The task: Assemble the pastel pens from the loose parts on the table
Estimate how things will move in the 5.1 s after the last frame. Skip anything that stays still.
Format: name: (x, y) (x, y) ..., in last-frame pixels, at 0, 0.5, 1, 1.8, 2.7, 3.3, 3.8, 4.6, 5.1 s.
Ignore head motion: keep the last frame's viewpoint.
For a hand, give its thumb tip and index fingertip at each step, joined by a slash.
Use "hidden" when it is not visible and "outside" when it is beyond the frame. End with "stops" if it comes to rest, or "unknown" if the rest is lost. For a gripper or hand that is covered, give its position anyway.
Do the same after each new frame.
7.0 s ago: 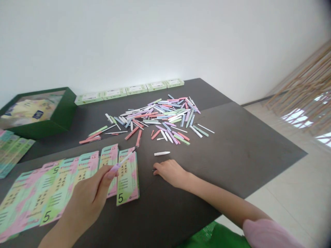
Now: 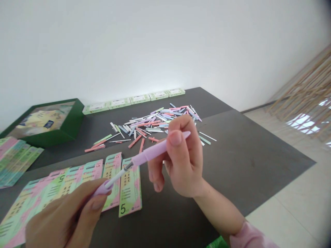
lilac pen body with refill: hidden (111, 193) (112, 189) (107, 179) (102, 157) (86, 153) (99, 155) (114, 186) (114, 194)
lilac tapered pen barrel: (159, 148) (144, 176) (137, 164) (129, 129) (101, 108) (81, 102) (103, 126) (130, 169) (134, 179)
right hand: (165, 131)/(168, 139) (143, 171)/(147, 165) (123, 168)/(137, 170) (120, 117)/(146, 126) (49, 62)/(93, 96) unknown

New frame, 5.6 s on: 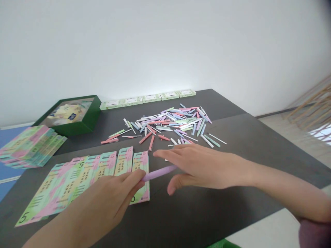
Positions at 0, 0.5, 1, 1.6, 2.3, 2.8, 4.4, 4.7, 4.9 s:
lilac pen body with refill: (144, 178) (152, 177) (150, 179) (146, 186) (143, 177) (134, 183) (129, 155) (124, 160) (119, 175)
lilac tapered pen barrel: (163, 172) (160, 176) (159, 178) (157, 182) (160, 166) (151, 162) (112, 99) (111, 110) (115, 121)
left hand: (135, 183)/(143, 189) (133, 182)/(145, 185) (148, 178)/(144, 200) (141, 186)/(137, 213) (143, 180)/(142, 195) (138, 180)/(142, 207) (128, 135)/(141, 145) (129, 147)/(138, 153) (119, 154)/(127, 166)
right hand: (163, 187)/(157, 162) (160, 180)/(174, 179) (174, 173)/(157, 168) (168, 173)/(162, 165) (156, 182)/(150, 156) (163, 157)/(152, 158) (98, 106)/(106, 113) (104, 116)/(103, 127) (115, 116)/(84, 114)

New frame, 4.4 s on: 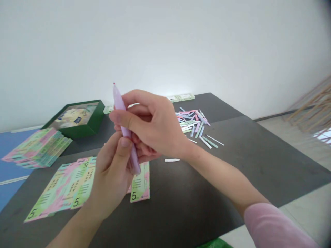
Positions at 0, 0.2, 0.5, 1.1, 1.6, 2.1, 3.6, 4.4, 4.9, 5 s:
lilac pen body with refill: (131, 150) (128, 154) (124, 165) (131, 156) (121, 154) (124, 160) (118, 193) (113, 190) (109, 204) (107, 202)
lilac tapered pen barrel: (119, 105) (118, 114) (121, 123) (130, 131) (138, 122) (141, 127) (140, 137) (141, 135) (137, 140) (138, 138)
left hand: (131, 134)/(142, 143) (132, 144)/(139, 151) (124, 149)/(130, 159) (136, 154)/(133, 165) (96, 163)/(134, 140) (111, 181)/(131, 139) unknown
right hand: (109, 111)/(114, 116) (114, 118)/(112, 127) (121, 118)/(99, 117) (119, 134)/(121, 141) (137, 105)/(137, 114) (143, 110)/(140, 115) (138, 114)/(139, 121) (141, 113)/(140, 116) (147, 113)/(138, 121) (146, 114)/(138, 122)

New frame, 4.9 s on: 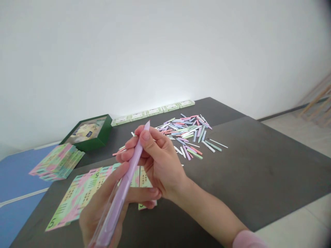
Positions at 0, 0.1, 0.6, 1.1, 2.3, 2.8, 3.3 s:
lilac pen body with refill: (118, 201) (116, 199) (115, 211) (124, 191) (112, 212) (57, 186) (4, 241)
lilac tapered pen barrel: (138, 149) (138, 148) (134, 152) (135, 152) (119, 189) (60, 171) (13, 221)
left hand: (111, 197)/(124, 165) (107, 204)/(122, 168) (104, 206)/(116, 175) unknown
right hand: (143, 128)/(138, 134) (142, 129)/(138, 134) (132, 134)/(131, 137) (126, 144)/(128, 146) (110, 212)/(120, 215) (159, 187)/(163, 193) (177, 191)/(182, 194)

